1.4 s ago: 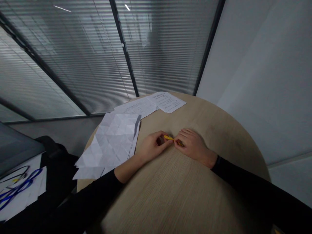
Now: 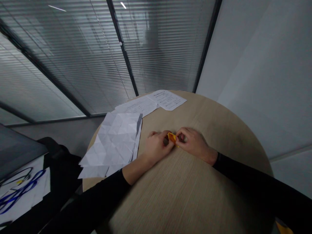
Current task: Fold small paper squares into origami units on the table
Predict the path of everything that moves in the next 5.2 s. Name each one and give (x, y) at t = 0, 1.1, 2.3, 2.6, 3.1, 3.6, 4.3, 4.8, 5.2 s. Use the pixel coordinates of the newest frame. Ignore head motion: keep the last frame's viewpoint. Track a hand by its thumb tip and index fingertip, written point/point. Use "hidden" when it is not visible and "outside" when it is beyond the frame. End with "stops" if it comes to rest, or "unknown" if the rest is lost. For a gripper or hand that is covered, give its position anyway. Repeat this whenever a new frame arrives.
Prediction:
yellow origami paper: (173, 138) (173, 136) (174, 131) (173, 132) (175, 136) (196, 116) (208, 113) stops
left hand: (172, 140)/(172, 135) (171, 135)/(171, 134) (169, 130)/(164, 131) (170, 133)/(167, 132) (173, 136)/(172, 136) (171, 137)/(170, 139) (174, 144)/(175, 138) (145, 132)/(136, 128) (138, 131)/(133, 135)
right hand: (177, 138)/(178, 139) (176, 135)/(177, 133) (182, 129)/(186, 130) (181, 132)/(184, 131) (177, 136)/(176, 137) (200, 116)/(199, 116) (187, 135)/(182, 123) stops

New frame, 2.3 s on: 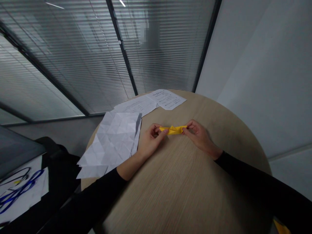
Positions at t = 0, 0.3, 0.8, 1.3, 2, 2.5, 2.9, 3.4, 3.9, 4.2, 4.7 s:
yellow origami paper: (173, 130) (172, 132) (174, 135) (195, 115) (208, 112) stops
creased white paper sheet: (114, 138) (114, 138) (114, 138) (114, 138) (114, 138) (113, 137) (112, 136) (115, 138) (170, 136) (171, 138) (173, 137)
left hand: (168, 130)/(164, 130) (169, 133)/(166, 132) (172, 136)/(171, 135) (170, 137)/(169, 139) (174, 143)/(175, 137) (144, 131)/(135, 128) (137, 131)/(132, 135) (136, 124)/(132, 128) (183, 139)/(184, 133) (174, 138)/(172, 124) (170, 143)/(171, 136)
right hand: (181, 128)/(185, 130) (180, 131)/(183, 130) (176, 136)/(175, 136) (199, 115)/(198, 116) (186, 134)/(182, 123) (186, 135)/(182, 123) (186, 135)/(182, 123) (185, 135)/(182, 123) (190, 126)/(186, 120) (183, 137)/(178, 123) (184, 142)/(177, 131)

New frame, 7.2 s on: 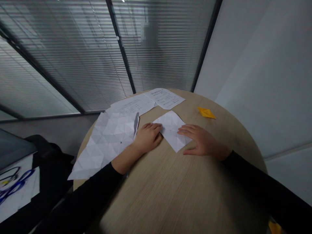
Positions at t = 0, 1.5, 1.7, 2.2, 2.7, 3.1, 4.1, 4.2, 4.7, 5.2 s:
creased white paper sheet: (173, 130) (174, 132) (174, 134) (175, 137) (175, 136) (177, 137) (175, 136) (174, 140) (172, 143) (170, 141)
left hand: (161, 135)/(164, 130) (164, 136)/(164, 121) (164, 137)/(170, 126) (164, 139)/(169, 129) (162, 135)/(165, 126) (163, 135)/(165, 132) (161, 127)/(157, 122) (161, 131)/(158, 123) (169, 141)/(170, 135) (165, 136)/(164, 125)
right hand: (182, 153)/(176, 134) (184, 134)/(184, 116) (181, 139)/(174, 128) (184, 139)/(176, 128) (182, 138)/(178, 126) (182, 139)/(178, 126) (189, 129)/(191, 131) (187, 133)/(189, 131) (182, 141)/(172, 133) (179, 151)/(172, 133)

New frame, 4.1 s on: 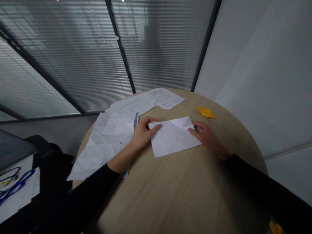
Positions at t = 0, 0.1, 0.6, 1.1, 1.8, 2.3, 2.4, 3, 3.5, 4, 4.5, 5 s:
creased white paper sheet: (175, 136) (174, 140) (171, 143) (170, 141) (173, 136) (173, 139) (173, 139) (172, 137) (169, 134) (175, 138) (180, 137) (179, 138)
left hand: (161, 126)/(157, 122) (161, 131)/(157, 123) (169, 141)/(170, 135) (165, 136)/(163, 125) (167, 144)/(171, 141) (166, 136)/(165, 131) (167, 137)/(166, 131) (167, 134)/(165, 127) (166, 131)/(164, 124) (169, 137)/(167, 130) (164, 137)/(167, 137) (160, 140)/(165, 141)
right hand: (189, 129)/(191, 131) (187, 133)/(188, 131) (182, 141)/(172, 133) (179, 151)/(172, 133) (182, 144)/(177, 138) (184, 136)/(179, 130) (184, 136)/(178, 130) (179, 147)/(174, 139) (182, 141)/(175, 130) (183, 138)/(181, 127) (191, 134)/(186, 134) (190, 138)/(190, 139)

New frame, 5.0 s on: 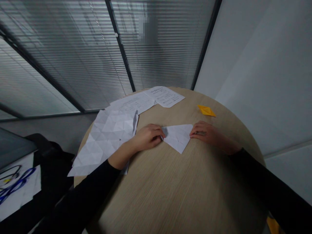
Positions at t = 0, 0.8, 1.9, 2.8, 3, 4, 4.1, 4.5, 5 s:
creased white paper sheet: (178, 136) (176, 136) (174, 139) (175, 140) (177, 141) (178, 143) (179, 143) (175, 130) (173, 132)
left hand: (160, 138)/(165, 139) (159, 137)/(161, 138) (160, 137)/(167, 125) (163, 138)/(168, 127) (163, 140)/(167, 126) (166, 146)/(166, 140) (167, 146)/(166, 140) (163, 131)/(162, 133) (164, 134)/(163, 134)
right hand: (190, 136)/(190, 137) (191, 134)/(189, 135) (187, 138)/(180, 127) (187, 139)/(182, 124) (188, 138)/(183, 123) (190, 143)/(188, 138) (190, 140)/(188, 137) (191, 132)/(189, 129) (189, 135)/(188, 136)

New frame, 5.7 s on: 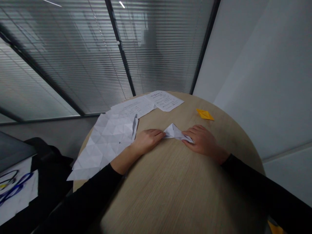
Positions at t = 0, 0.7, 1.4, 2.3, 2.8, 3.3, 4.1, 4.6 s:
creased white paper sheet: (174, 133) (169, 138) (172, 137) (172, 142) (172, 142) (170, 141) (169, 137) (170, 138)
left hand: (161, 138)/(166, 137) (164, 136)/(160, 123) (163, 139)/(167, 137) (164, 139)/(168, 138) (165, 139)/(168, 138) (169, 146)/(169, 137) (168, 143)/(168, 135) (167, 139)/(165, 132)
right hand: (182, 141)/(180, 137) (176, 130)/(171, 128) (182, 139)/(177, 136) (179, 139)/(172, 138) (179, 149)/(172, 139) (179, 154)/(172, 144) (178, 142)/(171, 139) (177, 140)/(175, 134)

